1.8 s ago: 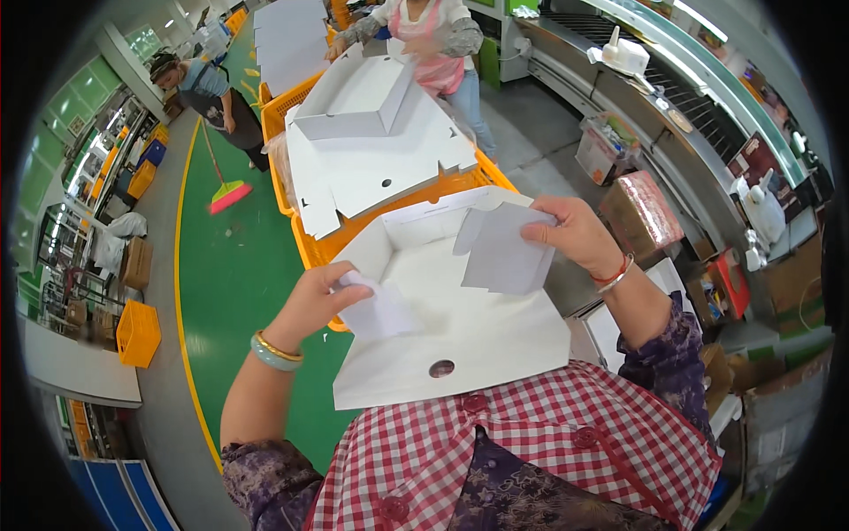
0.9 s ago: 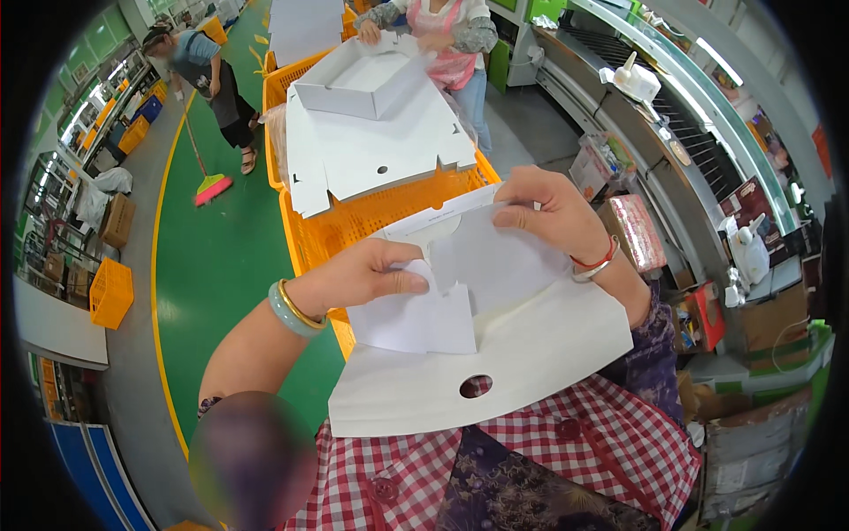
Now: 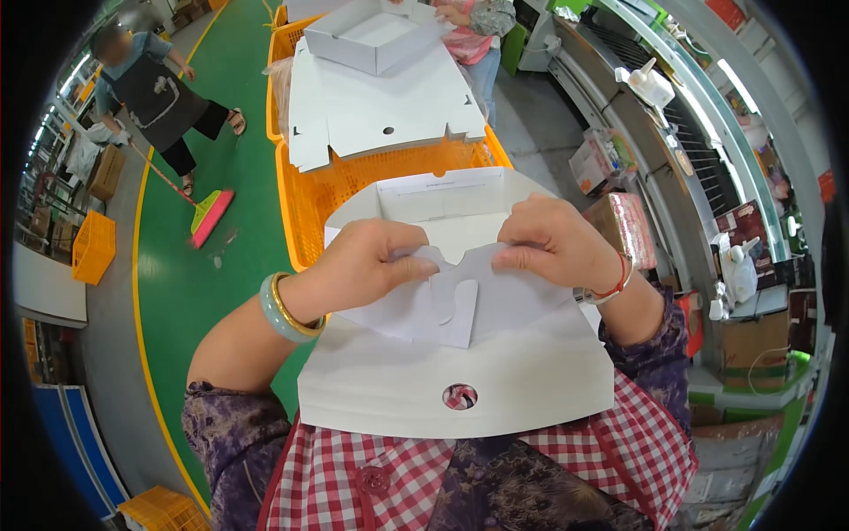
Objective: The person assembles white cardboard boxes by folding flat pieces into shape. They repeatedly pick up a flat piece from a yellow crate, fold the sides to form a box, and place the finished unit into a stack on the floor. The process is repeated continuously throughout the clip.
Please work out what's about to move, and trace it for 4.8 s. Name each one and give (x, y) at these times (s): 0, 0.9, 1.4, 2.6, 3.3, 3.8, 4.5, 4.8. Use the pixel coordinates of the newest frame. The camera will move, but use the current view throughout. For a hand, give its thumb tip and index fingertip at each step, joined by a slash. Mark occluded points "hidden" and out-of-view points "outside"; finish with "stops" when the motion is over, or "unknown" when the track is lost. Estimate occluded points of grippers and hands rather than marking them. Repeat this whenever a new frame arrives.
white cardboard box: (448, 272) (438, 268) (434, 247) (388, 188) (365, 161) (380, 188) (376, 190) (361, 209)
left hand: (427, 271)/(421, 260) (358, 311)/(361, 254) (353, 307)/(334, 286) (243, 147)/(260, 144) (209, 192)/(230, 179) (249, 256)/(225, 198) (343, 229)/(327, 157) (375, 184)/(360, 119)
right hand: (500, 266)/(512, 253) (529, 275)/(533, 246) (520, 271)/(523, 257) (516, 148)/(490, 127) (488, 184)/(477, 148) (499, 177)/(502, 131) (489, 191)/(476, 168) (474, 203)/(463, 178)

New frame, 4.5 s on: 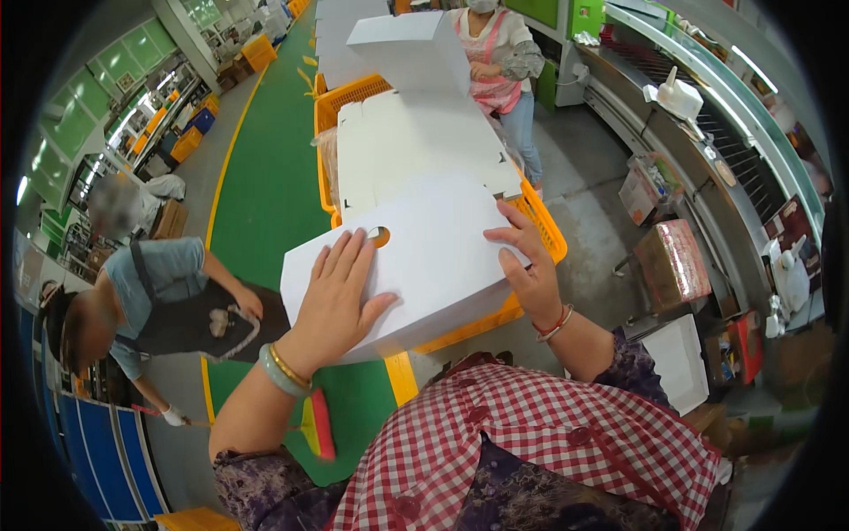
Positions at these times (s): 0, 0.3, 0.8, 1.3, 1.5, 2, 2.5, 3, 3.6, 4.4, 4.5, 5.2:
white cardboard box: (409, 265) (396, 282) (380, 311) (431, 326) (428, 330) (413, 336) (395, 335) (358, 231) (409, 262) (405, 265) stops
left hand: (386, 297)/(368, 241) (405, 263)/(389, 211) (402, 258)/(405, 258) (398, 253)/(383, 268) (413, 253)/(394, 268) (417, 255)/(408, 254) (309, 322)/(307, 320) (285, 358)/(275, 354) (383, 359)/(377, 357) (382, 360)/(376, 353) (381, 360)/(376, 350) (377, 362)/(369, 360)
right hand: (505, 257)/(491, 239) (492, 269)/(479, 250) (465, 308)/(451, 288) (444, 312)/(435, 289) (456, 291)/(453, 231) (433, 284)/(438, 250) (433, 293)/(440, 264) (440, 327)/(447, 315) (468, 335)/(465, 332) (467, 333)/(465, 327) (464, 337)/(465, 329) (474, 349)/(480, 334)

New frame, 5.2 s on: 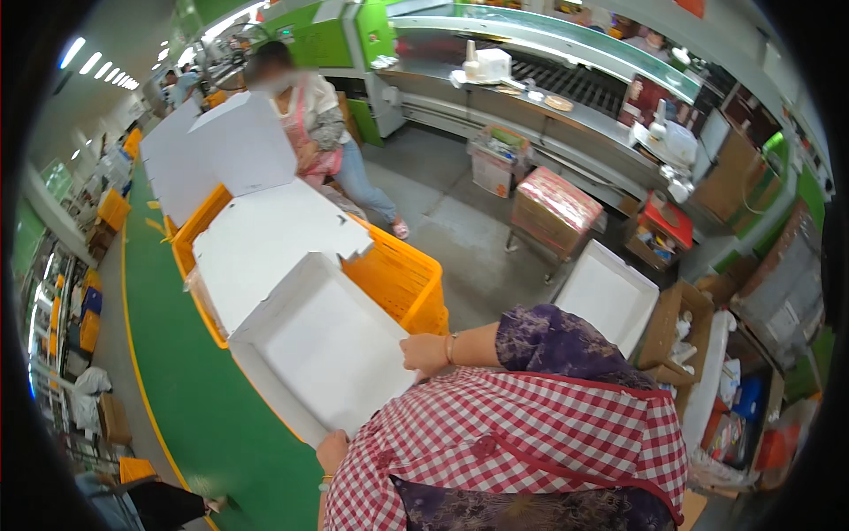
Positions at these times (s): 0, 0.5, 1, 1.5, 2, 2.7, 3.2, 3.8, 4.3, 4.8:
white cardboard box: (325, 352) (322, 351) (330, 353) (321, 348) (315, 351) (317, 347) (382, 339) (584, 310) (614, 317) (605, 319)
left hand: (351, 441)/(344, 444) (358, 450)/(355, 443) (365, 450)/(361, 452) (363, 442)/(356, 443) (371, 435)/(364, 432) (349, 435)/(339, 425) (339, 429)/(328, 421) (520, 325)/(520, 310) (556, 318)/(555, 310) (553, 323)/(552, 314)
right hand: (419, 382)/(417, 368) (430, 372)/(429, 365) (431, 370)/(431, 367) (432, 366)/(419, 366) (422, 375)/(415, 374) (405, 355)/(406, 339) (477, 383)/(477, 375) (613, 388)/(607, 393) (633, 389)/(625, 397) (626, 388)/(618, 399)

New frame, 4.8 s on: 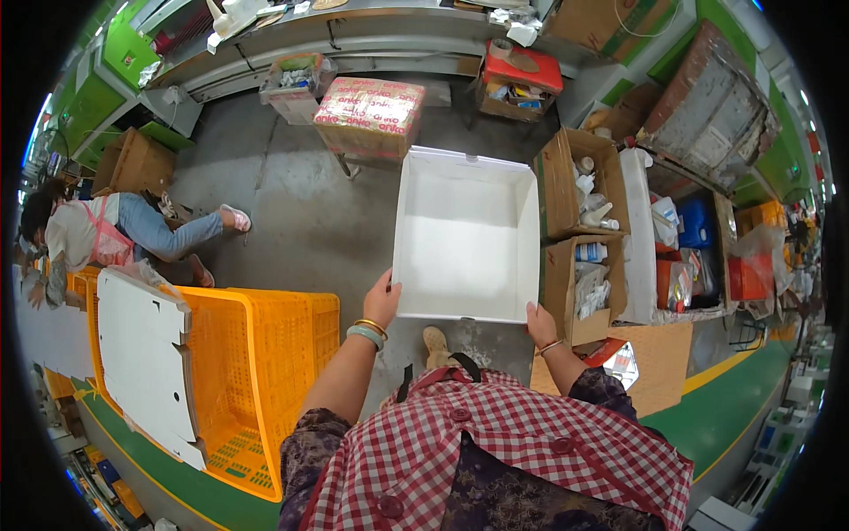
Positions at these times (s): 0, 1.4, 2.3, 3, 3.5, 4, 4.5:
white cardboard box: (467, 236) (451, 226) (378, 264) stops
left hand: (398, 284)/(395, 269) (396, 278)/(394, 270) (388, 338)/(376, 324) (198, 458)/(201, 466) (200, 454)/(202, 452) (209, 442)/(210, 453) (199, 456)/(204, 459)
right hand: (530, 303)/(527, 313) (452, 169)/(455, 158) (422, 193)/(415, 182) unknown

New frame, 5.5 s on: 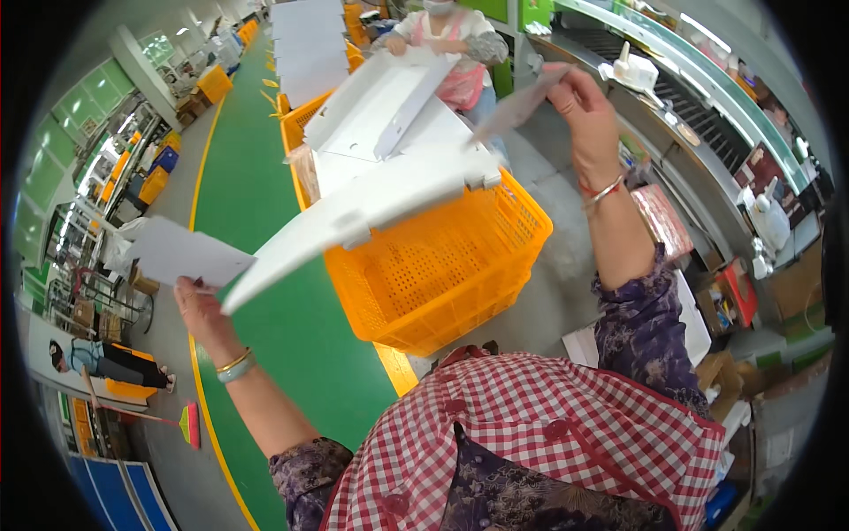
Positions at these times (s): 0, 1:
flat white cardboard box blank: (365, 199) (397, 266)
left hand: (181, 285)/(186, 275) (248, 304)/(257, 308)
right hand: (547, 90)/(551, 78) (494, 216)/(490, 201)

